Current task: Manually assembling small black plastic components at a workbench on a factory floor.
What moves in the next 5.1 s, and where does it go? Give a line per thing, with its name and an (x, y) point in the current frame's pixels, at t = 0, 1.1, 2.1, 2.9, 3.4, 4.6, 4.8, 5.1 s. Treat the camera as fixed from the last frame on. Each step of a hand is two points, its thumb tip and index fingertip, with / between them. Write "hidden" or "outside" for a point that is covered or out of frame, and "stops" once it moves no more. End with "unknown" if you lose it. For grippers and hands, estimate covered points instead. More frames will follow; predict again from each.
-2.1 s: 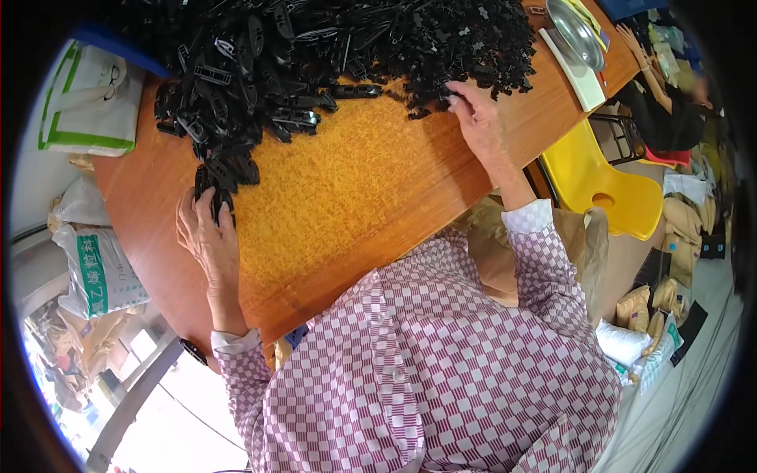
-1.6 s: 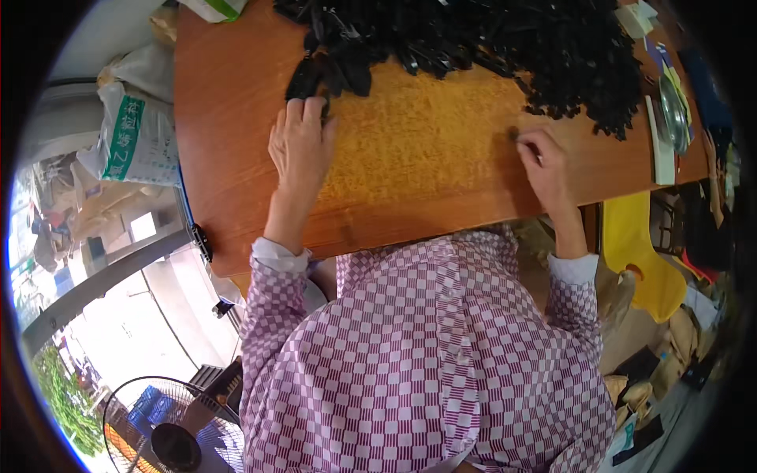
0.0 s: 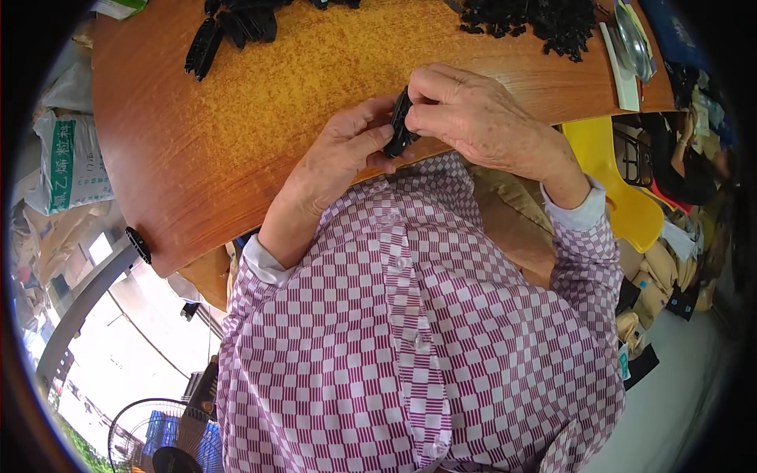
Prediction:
black oval plastic clip: (400, 123) (408, 86) hidden (389, 120) (382, 137) (399, 106) (392, 107) (316, 126)
black oval plastic clip: hidden hidden outside (411, 76) (420, 84) (426, 85) (420, 86) (256, 100)
small black plastic insert: hidden hidden (485, 45) (440, 71) (432, 101) hidden hidden hidden
left hand: (389, 125)/(404, 101) (414, 130)/(401, 65) outside (424, 89)/(412, 76) (402, 77)/(401, 85) (423, 120)/(422, 63) (410, 120)/(412, 71) (263, 115)/(265, 83)
right hand: (429, 125)/(432, 121) (405, 110)/(394, 87) (486, 44)/(489, 40) (449, 79)/(447, 72) (445, 104)/(445, 96) (423, 103)/(418, 75) (413, 103)/(416, 86) (489, 32)/(494, 23)

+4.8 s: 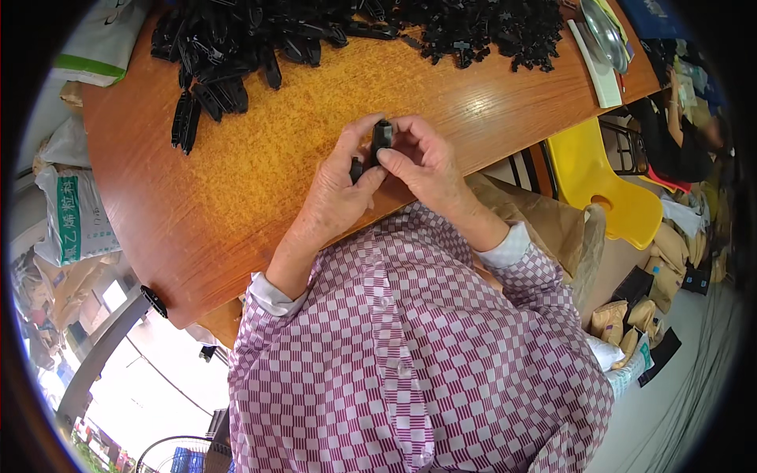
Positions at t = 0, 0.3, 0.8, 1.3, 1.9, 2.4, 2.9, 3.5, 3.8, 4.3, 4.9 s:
black oval plastic clip: (356, 169) (293, 195) (211, 237) (160, 268) stops
black oval plastic clip: (381, 142) (237, 173) (180, 196) (142, 215) stops
black oval plastic clip: (190, 124) (190, 124) (190, 124) (179, 122) (310, 141) (319, 132) (338, 126) (248, 175) (210, 202) (163, 241) (163, 241)
black oval plastic clip: (180, 119) (180, 119) (180, 119) (180, 119) (180, 119) (180, 119) (180, 119) (180, 119) (153, 100) (269, 121) (310, 147)
small black plastic insert: hidden hidden (482, 44) (370, 93) (323, 139) hidden hidden hidden hidden hidden hidden
small black plastic insert: hidden hidden hidden hidden hidden hidden hidden hidden hidden (408, 57) (397, 91)
left hand: (381, 171)/(376, 123) (248, 183)/(245, 153) (159, 202)/(156, 180) (184, 134)/(171, 128) (301, 143)/(305, 122) (334, 154)/(317, 123) (352, 156)/(328, 104) (189, 152)/(184, 146) (162, 114)/(157, 100) (255, 123)/(261, 111) (302, 142)/(311, 141)
right hand: (380, 155)/(382, 137) (448, 63)/(453, 52) (471, 41)/(473, 37) (375, 100)/(373, 93) (333, 137)/(333, 137) (336, 136)/(332, 118) (334, 143)/(328, 116) (429, 45)/(430, 33) (416, 41)/(414, 31) (411, 41)/(409, 40) (406, 84)/(396, 75)

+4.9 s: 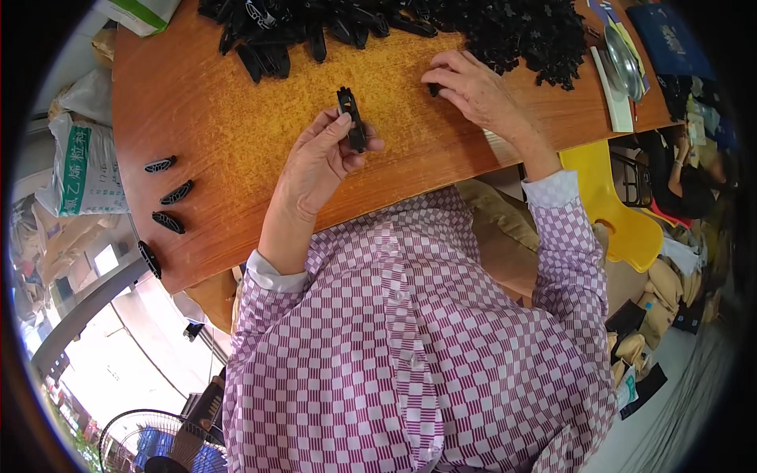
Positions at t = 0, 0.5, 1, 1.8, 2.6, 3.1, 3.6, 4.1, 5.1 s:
black oval plastic clip: (351, 119) (365, 121) (365, 113) (370, 107) (376, 115) (158, 178) stops
black oval plastic clip: (248, 64) (248, 64) (248, 64) (248, 64) (248, 64) (248, 64) (236, 88) (329, 101) (408, 143)
small black plastic insert: (434, 88) (430, 79) (391, 112) hidden hidden hidden hidden hidden hidden
small black plastic insert: hidden hidden hidden hidden hidden hidden (482, 78) (476, 103) hidden
left hand: (342, 115)/(350, 116) (358, 119)/(366, 116) (378, 128)/(371, 107) (389, 136)/(372, 106) (379, 142)/(375, 94) (229, 99)/(232, 82) (241, 99)/(239, 84) (319, 112)/(323, 92) (387, 128)/(408, 127)
right hand: (444, 82)/(436, 73) (443, 75)/(434, 67) (396, 110)/(394, 109) (384, 113)/(385, 106) (378, 128)/(373, 112) (499, 77)/(510, 77) (492, 86)/(495, 78) (487, 114)/(489, 111) (422, 122)/(414, 119)

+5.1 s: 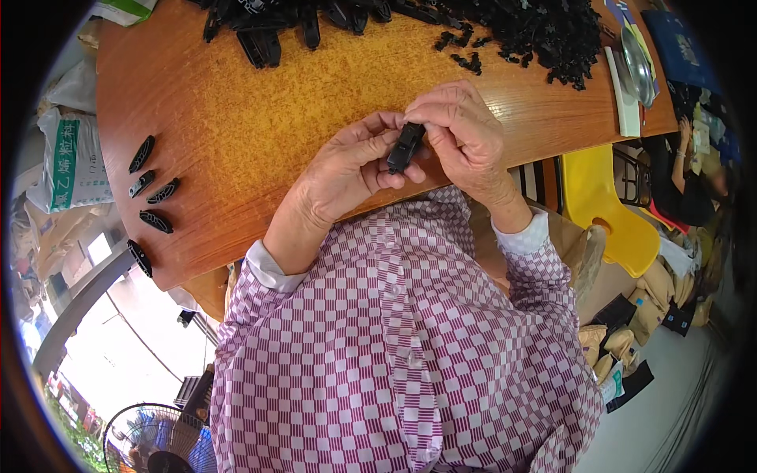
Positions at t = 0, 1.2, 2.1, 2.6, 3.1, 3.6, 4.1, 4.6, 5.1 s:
black oval plastic clip: (406, 147) (403, 132) (273, 124) (215, 128) stops
black oval plastic clip: (263, 47) (263, 47) (234, 50) (361, 86) (404, 106) (404, 104) (407, 100) stops
small black plastic insert: hidden hidden (492, 60) (471, 77) (434, 99) (414, 105) (417, 103) hidden hidden
left hand: (384, 126)/(407, 123) (402, 158)/(405, 104) (246, 51)/(237, 46) (345, 85)/(348, 69) (390, 103)/(398, 93) (392, 109)/(393, 87) (395, 108)/(392, 84) (396, 114)/(391, 82) (412, 132)/(398, 76)
right hand: (422, 121)/(414, 118) (399, 148)/(392, 129) (497, 60)/(496, 47) (477, 87)/(477, 72) (441, 105)/(440, 96) (424, 108)/(423, 109) (430, 104)/(427, 106) (421, 103)/(417, 102) (402, 115)/(398, 94)

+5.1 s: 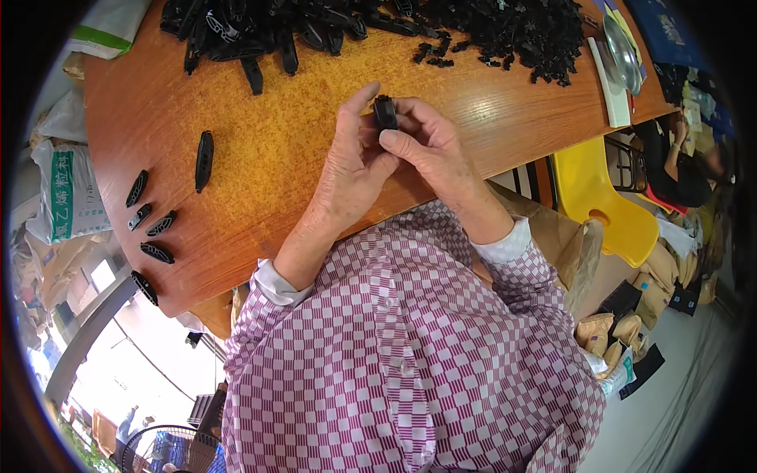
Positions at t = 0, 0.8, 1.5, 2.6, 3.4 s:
black oval plastic clip: (386, 116) hidden hidden (245, 145) (245, 145)
black oval plastic clip: (252, 74) (246, 68) (286, 86) (359, 102) (370, 99)
small black plastic insert: hidden (457, 57) (447, 88) (372, 105) hidden
left hand: (396, 149)/(376, 95) (259, 77)/(248, 57) (278, 94)/(273, 66) (376, 130)/(353, 97) (385, 134)/(368, 79)
right hand: (383, 135)/(378, 113) (451, 58)/(458, 49) (459, 94)/(453, 88) (376, 115)/(377, 103) (374, 118)/(371, 95)

